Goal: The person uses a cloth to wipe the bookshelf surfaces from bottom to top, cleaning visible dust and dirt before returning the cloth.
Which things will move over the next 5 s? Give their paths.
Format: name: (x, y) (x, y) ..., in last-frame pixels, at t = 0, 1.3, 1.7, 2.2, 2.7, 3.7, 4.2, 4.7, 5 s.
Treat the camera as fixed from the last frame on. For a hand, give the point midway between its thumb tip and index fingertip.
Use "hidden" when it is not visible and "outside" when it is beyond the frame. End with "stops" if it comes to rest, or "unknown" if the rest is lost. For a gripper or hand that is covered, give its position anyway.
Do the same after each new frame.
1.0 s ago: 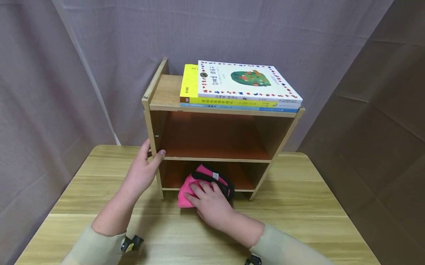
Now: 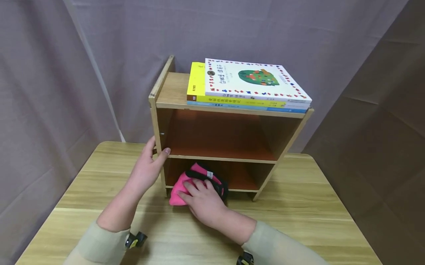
pink cloth with black trim: (197, 183) (188, 183) (188, 183) (184, 186) (182, 188) (178, 197) (176, 200) (181, 203) (186, 210)
right hand: (189, 198) (180, 196) (180, 195) (177, 199) (173, 203) (172, 207) (171, 207) (177, 215) (185, 219)

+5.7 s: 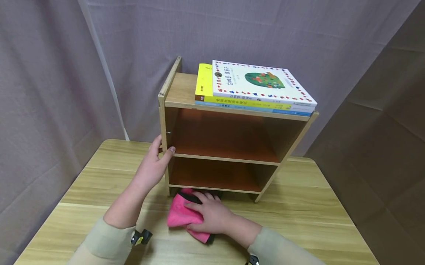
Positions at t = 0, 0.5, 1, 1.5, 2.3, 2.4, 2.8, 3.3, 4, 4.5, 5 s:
pink cloth with black trim: (189, 213) (189, 214) (188, 215) (187, 216) (189, 216) (189, 215) (195, 204) (218, 180) (243, 173) (246, 173) (248, 173)
right hand: (193, 213) (193, 215) (193, 218) (193, 219) (195, 217) (196, 217) (201, 208) (225, 186) (251, 178) (256, 178) (253, 175)

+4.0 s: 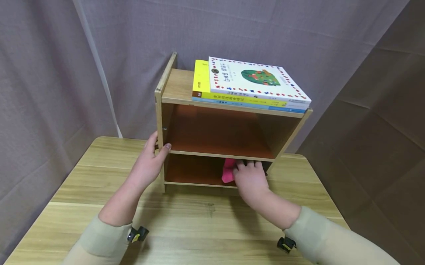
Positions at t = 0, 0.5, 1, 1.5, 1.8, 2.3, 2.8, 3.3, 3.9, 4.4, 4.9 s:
pink cloth with black trim: (238, 169) (241, 169) (243, 169) (244, 169) (242, 169) (241, 169) (239, 169) (237, 169) (232, 169) (234, 170) (225, 170)
right hand: (246, 174) (251, 174) (248, 171) (252, 174) (251, 170) (248, 171) (242, 173) (240, 173) (234, 173) (231, 173) (221, 172)

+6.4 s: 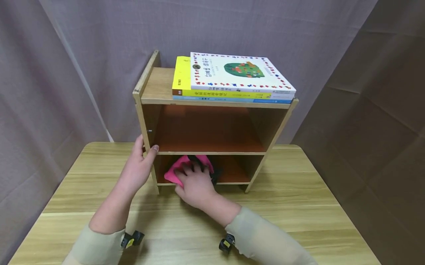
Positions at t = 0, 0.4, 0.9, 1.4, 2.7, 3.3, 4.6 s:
pink cloth with black trim: (189, 169) (182, 170) (177, 171) (177, 172) (174, 169) (166, 173) (174, 171)
right hand: (184, 177) (177, 180) (173, 183) (176, 181) (181, 161) (171, 163) (174, 183)

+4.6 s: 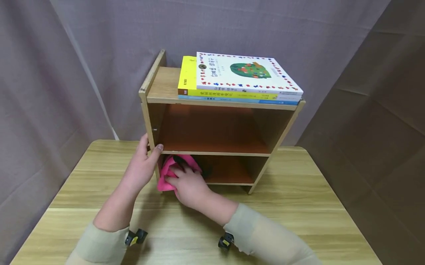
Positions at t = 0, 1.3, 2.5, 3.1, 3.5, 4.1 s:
pink cloth with black trim: (178, 171) (184, 172) (213, 175) (241, 186) (265, 190) (286, 185)
left hand: (167, 137) (167, 137) (167, 137) (167, 137) (167, 137) (159, 133)
right hand: (177, 182) (185, 185) (217, 189) (245, 200) (267, 206) (290, 188)

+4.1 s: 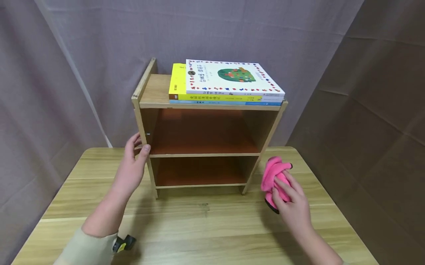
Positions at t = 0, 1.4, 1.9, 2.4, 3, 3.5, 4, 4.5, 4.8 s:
pink cloth with black trim: (276, 182) (264, 171) (264, 172) (258, 169) (253, 174) (250, 180) (252, 180) (256, 176) (258, 172)
left hand: (153, 137) (150, 87) stops
right hand: (280, 184) (273, 163) (272, 161) (262, 164) (260, 168) (259, 172) (265, 169) (271, 164) (274, 160)

